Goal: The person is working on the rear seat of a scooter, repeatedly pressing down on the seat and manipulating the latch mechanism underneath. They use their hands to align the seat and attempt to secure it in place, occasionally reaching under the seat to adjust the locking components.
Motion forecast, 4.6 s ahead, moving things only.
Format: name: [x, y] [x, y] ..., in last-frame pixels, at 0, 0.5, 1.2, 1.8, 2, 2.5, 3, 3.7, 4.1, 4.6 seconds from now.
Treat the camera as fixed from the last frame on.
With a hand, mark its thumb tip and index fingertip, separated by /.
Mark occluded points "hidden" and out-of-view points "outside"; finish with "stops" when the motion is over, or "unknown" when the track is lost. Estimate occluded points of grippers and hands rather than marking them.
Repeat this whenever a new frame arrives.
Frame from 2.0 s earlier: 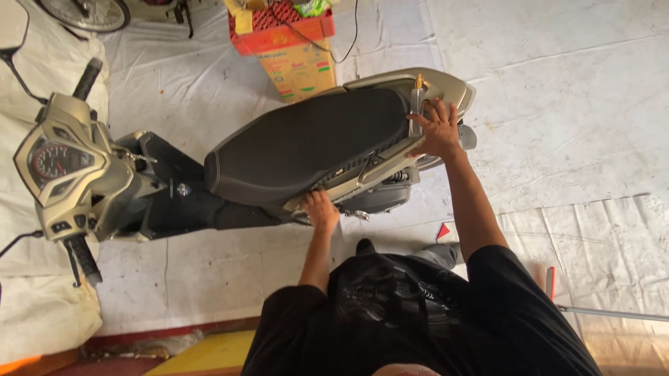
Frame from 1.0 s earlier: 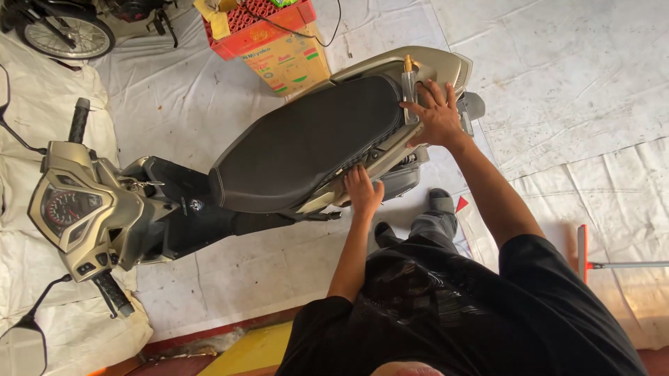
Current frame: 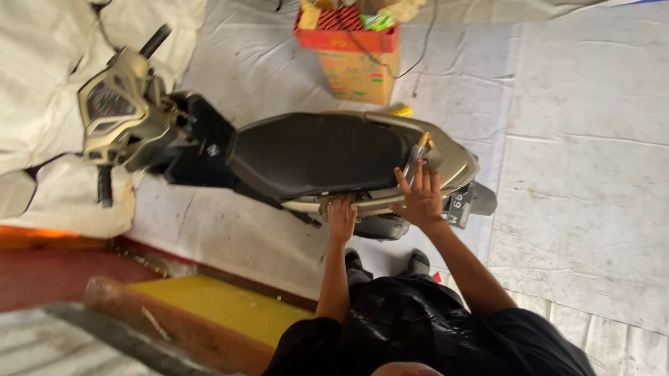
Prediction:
left hand: [357, 203]/[350, 191] [369, 213]/[351, 195] [360, 209]/[342, 197] [353, 206]/[351, 195] [349, 204]/[347, 194] [352, 205]/[344, 193] [336, 198]/[339, 190] [347, 201]/[347, 190] [324, 197]/[325, 193] [327, 193]/[324, 184]
right hand: [389, 208]/[397, 166] [408, 197]/[398, 165] [406, 198]/[392, 164] [411, 200]/[391, 167] [408, 201]/[391, 166] [401, 199]/[391, 166] [403, 201]/[390, 166] [404, 198]/[391, 166] [405, 198]/[392, 165] [401, 193]/[392, 161]

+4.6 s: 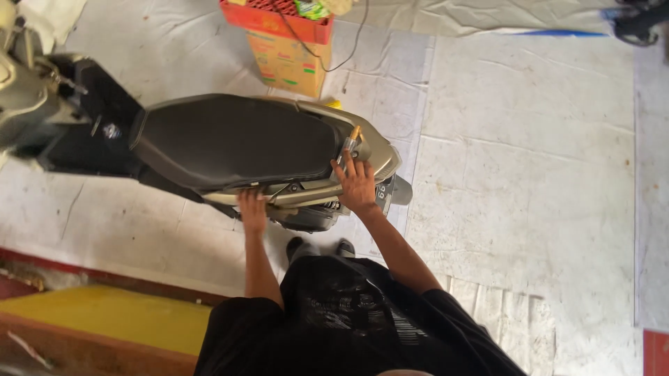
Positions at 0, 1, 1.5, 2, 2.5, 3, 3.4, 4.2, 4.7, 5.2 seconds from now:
tan wiping cloth: [259, 206] [208, 202] [221, 201] [235, 199] [204, 202] [215, 206] [232, 205] [235, 197] [221, 198] [208, 198]
left hand: [261, 189]/[257, 179] [230, 199]/[217, 183] [228, 200]/[226, 185] [270, 205]/[268, 188] [229, 198]/[219, 189] [224, 193]/[217, 186] [267, 209]/[261, 194] [266, 199]/[262, 184] [251, 199]/[243, 184] [226, 195]/[217, 182]
right hand: [339, 191]/[332, 159] [314, 195]/[310, 160] [311, 188]/[313, 158] [314, 186]/[313, 158] [317, 190]/[307, 159] [321, 193]/[310, 161] [320, 190]/[311, 161] [315, 187]/[312, 155] [325, 187]/[319, 156] [321, 186]/[317, 154]

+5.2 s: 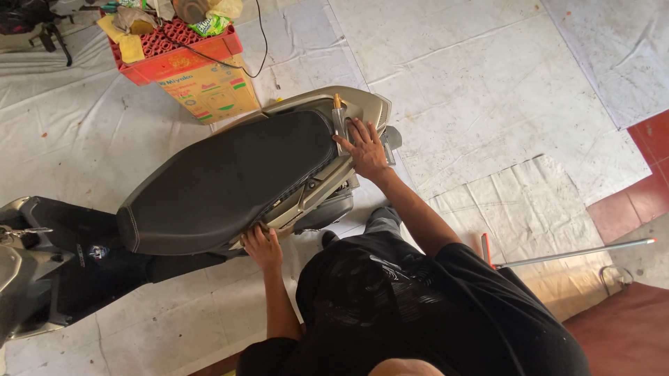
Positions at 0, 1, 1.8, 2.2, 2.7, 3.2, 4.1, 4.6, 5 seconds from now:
tan wiping cloth: [258, 238] [274, 225] [304, 217] [287, 223] [288, 226] [294, 227] [259, 242] [253, 236] [266, 226]
left hand: [272, 225]/[255, 219] [298, 210]/[275, 206] [315, 198]/[303, 193] [287, 208]/[279, 205] [290, 212]/[274, 213] [315, 213]/[298, 207] [279, 229]/[262, 223] [270, 224]/[255, 216] [296, 201]/[274, 201]
right hand: [352, 162]/[333, 135] [359, 164]/[336, 134] [362, 163]/[341, 146] [361, 160]/[340, 146] [364, 164]/[341, 144] [357, 167]/[338, 145] [353, 170]/[331, 150] [343, 166]/[322, 144] [340, 164]/[319, 141]

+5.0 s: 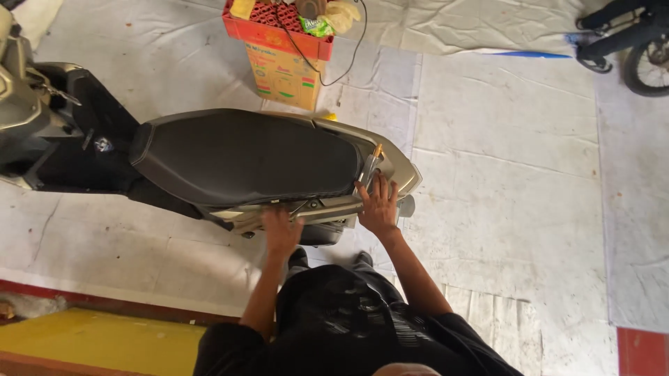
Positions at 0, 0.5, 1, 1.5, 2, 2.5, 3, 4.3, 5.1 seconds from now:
tan wiping cloth: [263, 221] [269, 218] [284, 216] [259, 219] [251, 221] [234, 224] [266, 221] [270, 214] [295, 214]
left hand: [303, 216]/[283, 205] [286, 208]/[267, 200] [297, 210]/[286, 199] [293, 222]/[283, 204] [287, 242]/[279, 215] [255, 234]/[243, 210] [286, 228]/[285, 211] [295, 218]/[284, 200] [322, 213]/[314, 195]
right hand: [362, 208]/[358, 179] [372, 218]/[373, 182] [377, 219]/[374, 184] [365, 215]/[365, 184] [355, 214]/[361, 182] [363, 213]/[362, 182] [347, 225]/[358, 186] [354, 206]/[386, 157] [365, 202]/[402, 154]

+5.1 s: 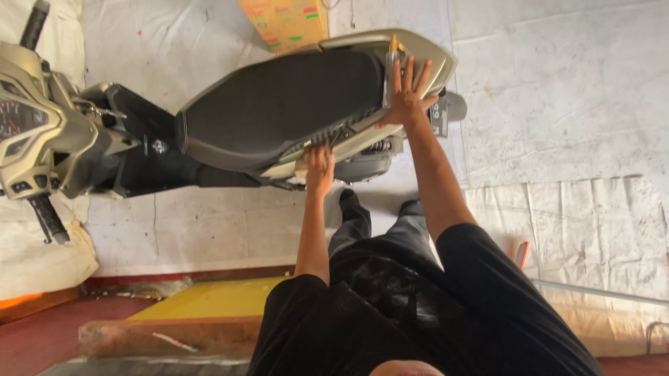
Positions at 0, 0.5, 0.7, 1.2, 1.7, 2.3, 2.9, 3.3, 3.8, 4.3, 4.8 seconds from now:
left hand: [336, 154]/[325, 139] [341, 144]/[332, 132] [326, 143]/[322, 135] [347, 139]/[333, 127] [336, 143]/[321, 136] [324, 139]/[312, 136] [325, 139]/[313, 133] [303, 139]/[295, 134] [336, 140]/[330, 131] [349, 139]/[338, 131] [343, 145]/[341, 143]
right hand: [373, 128]/[399, 58] [376, 123]/[399, 51] [377, 122]/[400, 49] [379, 121]/[403, 47] [378, 121]/[402, 50] [383, 114]/[406, 41] [381, 113]/[403, 39] [379, 116]/[401, 44] [378, 119]/[402, 47] [382, 121]/[401, 51] [382, 127]/[400, 57]

